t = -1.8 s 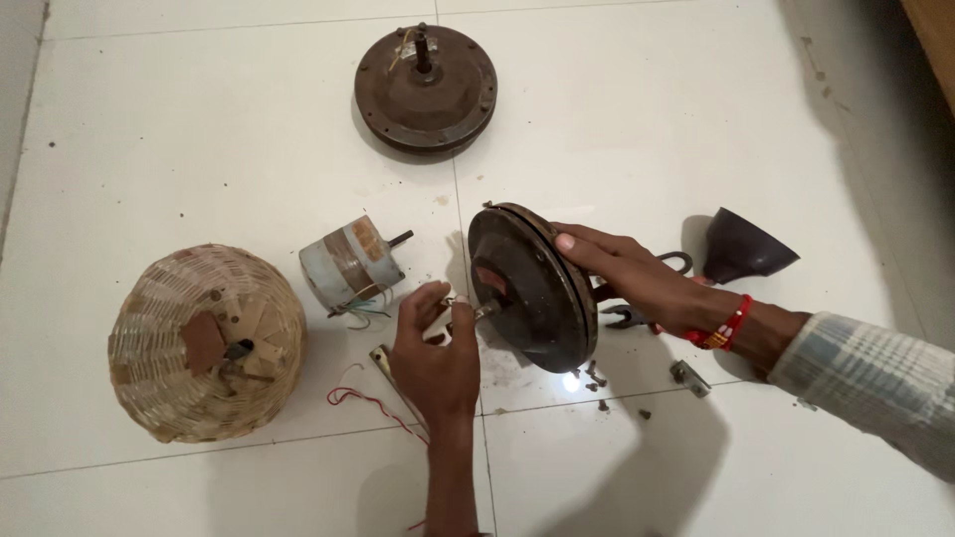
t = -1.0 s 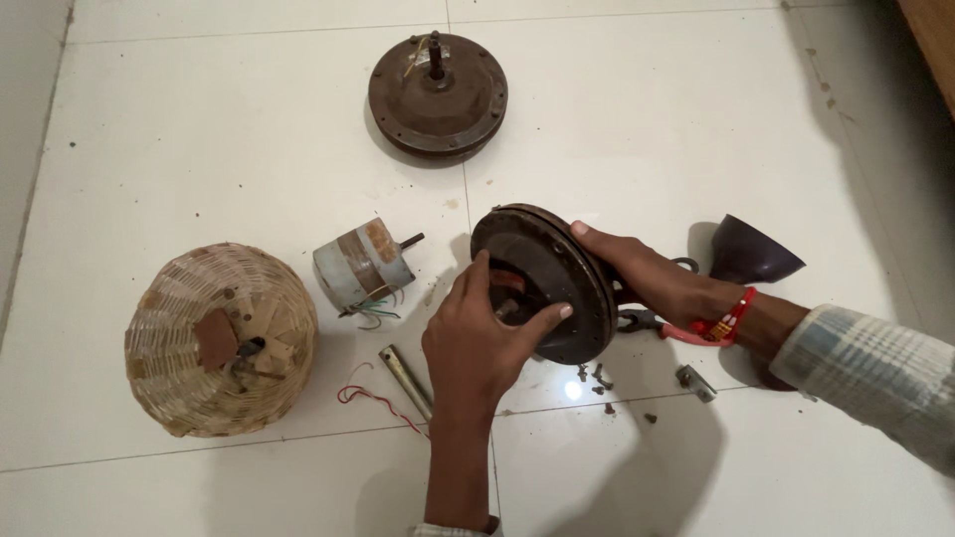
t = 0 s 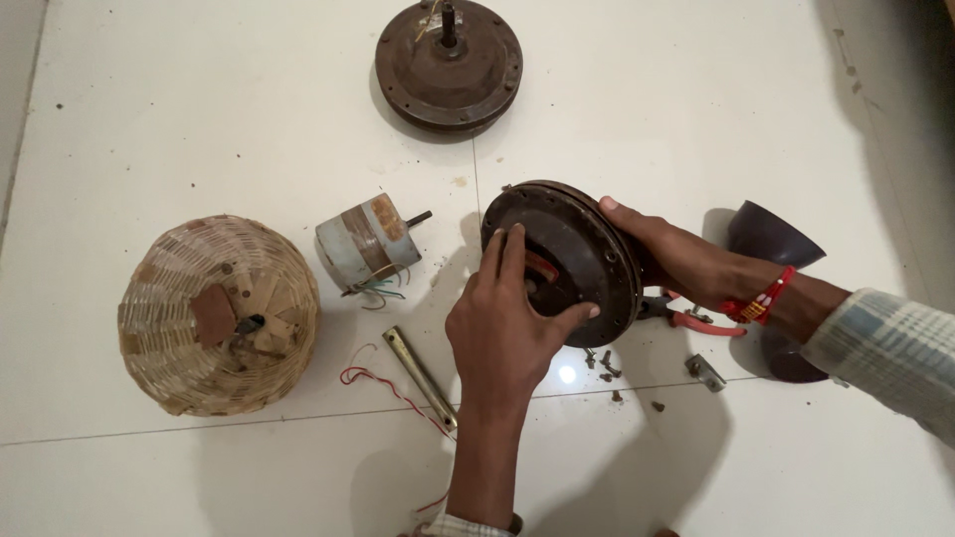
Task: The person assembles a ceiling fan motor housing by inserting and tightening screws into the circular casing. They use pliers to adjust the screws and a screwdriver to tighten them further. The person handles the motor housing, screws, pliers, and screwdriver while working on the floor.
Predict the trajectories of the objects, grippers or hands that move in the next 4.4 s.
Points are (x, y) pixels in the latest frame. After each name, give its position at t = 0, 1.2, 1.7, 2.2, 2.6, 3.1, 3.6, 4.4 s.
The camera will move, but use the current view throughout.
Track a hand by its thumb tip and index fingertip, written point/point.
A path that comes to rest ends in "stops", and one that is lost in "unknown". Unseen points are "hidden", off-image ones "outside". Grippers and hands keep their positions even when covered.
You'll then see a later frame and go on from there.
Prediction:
dark round fan motor housing with red label: (563, 264) (572, 264) (569, 277) (562, 287) (560, 289) (557, 293) (557, 296) (559, 301)
left hand: (595, 315)/(514, 228) (616, 305)/(543, 217) (622, 310)/(552, 232) (617, 318)/(547, 237) (612, 319)/(546, 240) (613, 321)/(545, 249) (613, 320)/(537, 248) (610, 338)/(559, 255)
right hand: (612, 197)/(578, 237) (638, 198)/(601, 240) (632, 214)/(598, 242) (621, 224)/(587, 254) (619, 223)/(586, 254) (615, 225)/(581, 252) (616, 229)/(585, 259) (621, 236)/(591, 263)

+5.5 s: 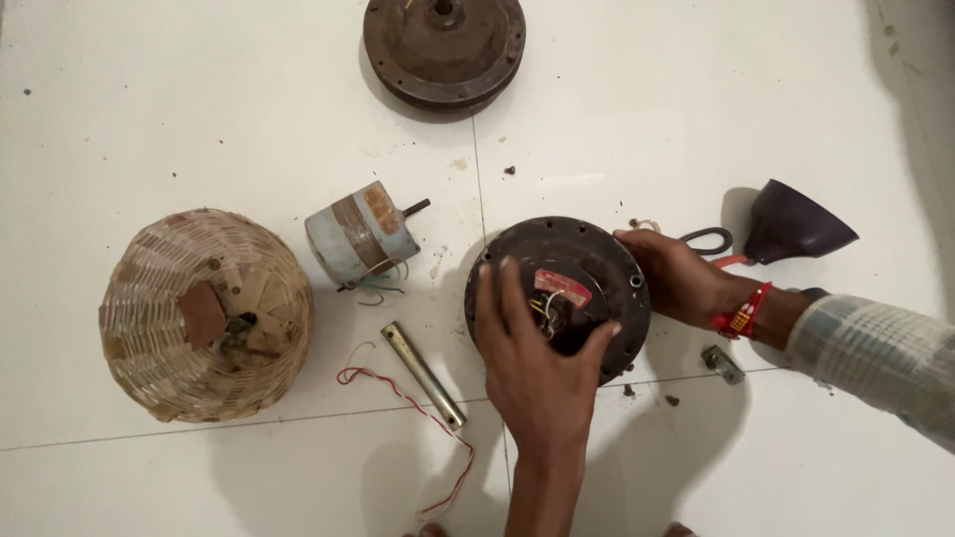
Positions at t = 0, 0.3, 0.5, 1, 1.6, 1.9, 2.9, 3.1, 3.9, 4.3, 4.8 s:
dark round fan motor housing with red label: (558, 303) (554, 303) (551, 303) (551, 304) (552, 303) (551, 304) (545, 303) (538, 304) (532, 303) (528, 308) (515, 311)
left hand: (615, 330)/(507, 265) (619, 352)/(516, 284) (616, 350)/(518, 282) (613, 353)/(518, 286) (613, 354)/(526, 287) (609, 355)/(526, 288) (609, 350)/(518, 293) (607, 347)/(504, 295) (604, 326)/(509, 277) (598, 332)/(504, 280) (581, 343)/(500, 288)
right hand: (619, 231)/(586, 250) (614, 232)/(580, 253) (613, 232)/(580, 254) (613, 235)/(579, 257) (613, 234)/(584, 260) (614, 237)/(580, 258) (605, 231)/(566, 260) (593, 229)/(557, 262) (598, 239)/(553, 268) (592, 249)/(551, 273) (582, 255)/(537, 277)

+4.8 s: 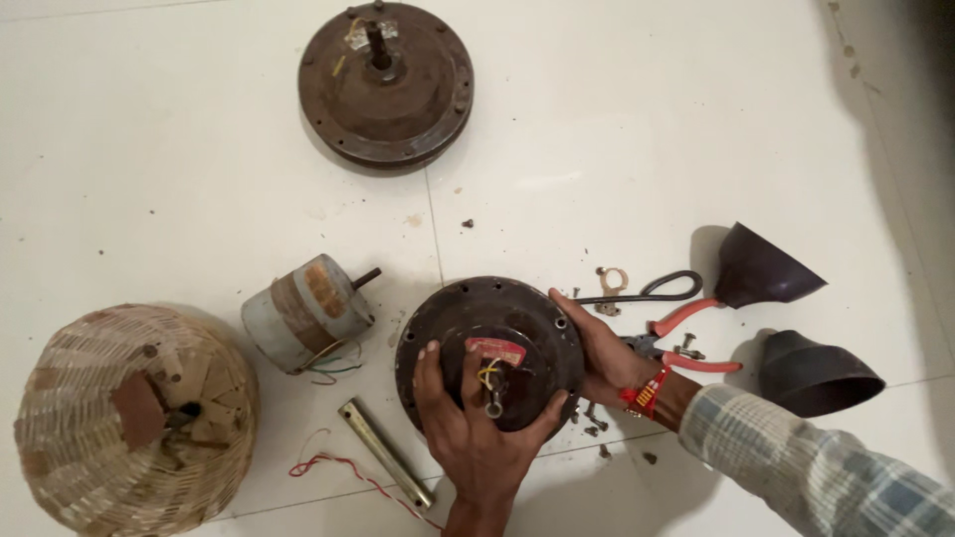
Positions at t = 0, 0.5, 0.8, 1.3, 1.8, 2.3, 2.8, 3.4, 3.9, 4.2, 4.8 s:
small metal screw: hidden hidden hidden hidden hidden (573, 403) (588, 388) (551, 304) (538, 296) stops
left hand: (559, 391)/(469, 345) (552, 395)/(471, 347) (552, 392)/(471, 348) (546, 388)/(466, 341) (539, 376)/(466, 328) (538, 368)/(461, 326) stops
right hand: (555, 293)/(512, 316) (548, 295)/(505, 317) (543, 293)/(499, 319) (536, 286)/(508, 314) (630, 278)/(613, 278) (593, 421)/(585, 406) (603, 402)/(600, 392) (567, 310)/(553, 309) (543, 298)/(543, 303) (550, 303)/(552, 298) (554, 304)/(547, 295)

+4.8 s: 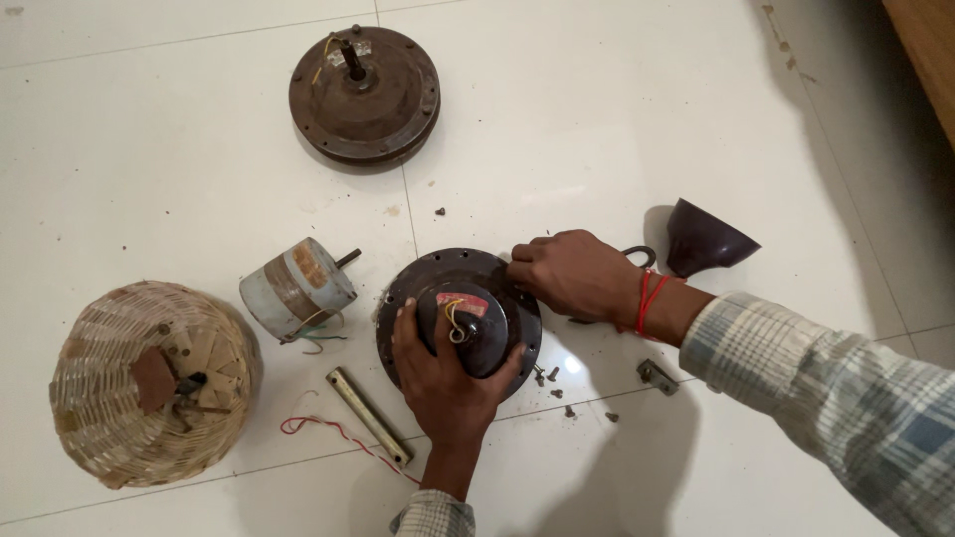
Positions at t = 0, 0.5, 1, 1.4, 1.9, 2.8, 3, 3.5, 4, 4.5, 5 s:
left hand: (517, 341)/(440, 305) (519, 345)/(448, 305) (520, 342)/(447, 302) (519, 342)/(450, 305) (521, 341)/(454, 303) (518, 341)/(453, 306) (518, 338)/(453, 303) (517, 336)/(446, 301) (475, 319)/(428, 291) (511, 350)/(447, 279) (514, 336)/(438, 273)
right hand: (528, 286)/(522, 278) (532, 284)/(529, 278) (527, 288)/(536, 286) (530, 284)/(520, 273) (528, 289)/(531, 282) (525, 287)/(528, 280) (522, 287)/(537, 284) (524, 296)/(523, 276) (517, 312)/(512, 292) (530, 295)/(516, 294) (531, 287)/(512, 283)

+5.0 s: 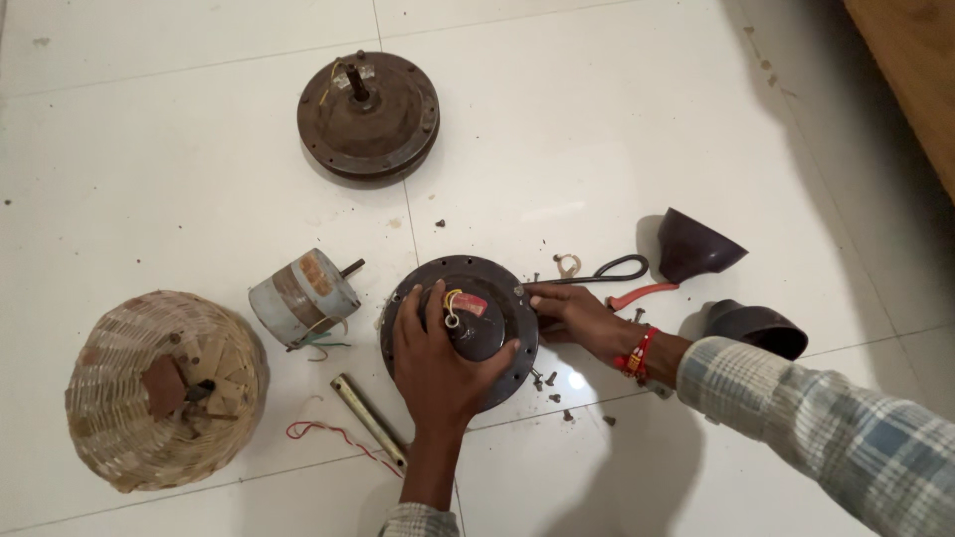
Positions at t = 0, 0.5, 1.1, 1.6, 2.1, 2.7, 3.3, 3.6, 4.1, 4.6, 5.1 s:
small metal screw: (518, 289) (518, 289) (518, 289) (522, 287) (524, 286) (516, 288) (517, 289) (518, 290) (435, 270) stops
left hand: (513, 344)/(438, 283) (514, 331)/(429, 286) (515, 347)/(434, 288) (517, 346)/(441, 288) (517, 346)/(445, 285) (519, 343)/(446, 285) (519, 345)/(447, 286) (519, 341)/(446, 284) (488, 326)/(417, 310) (479, 348)/(420, 337) (482, 355)/(427, 340)
right hand: (530, 296)/(511, 293) (525, 293)/(509, 299) (534, 300)/(510, 299) (519, 283)/(518, 304) (533, 279)/(529, 270) (523, 296)/(529, 280) (527, 294)/(528, 284) (526, 292)/(528, 285) (581, 349)/(575, 339) (563, 382)/(559, 368) (558, 388)/(557, 377)

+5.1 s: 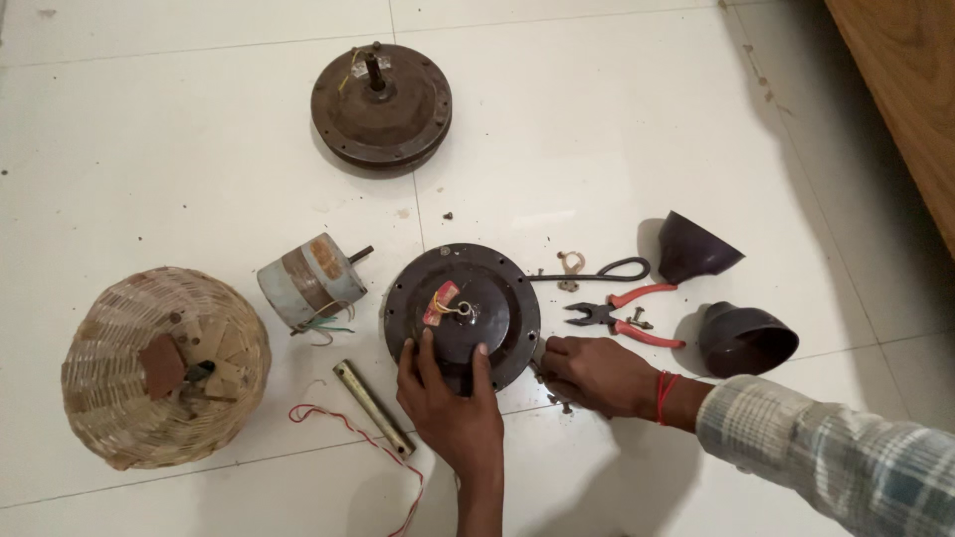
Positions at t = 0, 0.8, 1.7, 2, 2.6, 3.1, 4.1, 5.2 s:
small metal screw: (540, 374) (550, 332) (517, 389) (516, 386) (517, 377) (511, 376) stops
left hand: (481, 349)/(427, 332) (485, 356)/(425, 328) (479, 373)/(433, 329) (482, 370)/(435, 331) stops
right hand: (553, 385)/(551, 374) (552, 333)/(549, 329) (527, 394)/(518, 382) (525, 395)/(518, 385) (539, 388)/(520, 380) stops

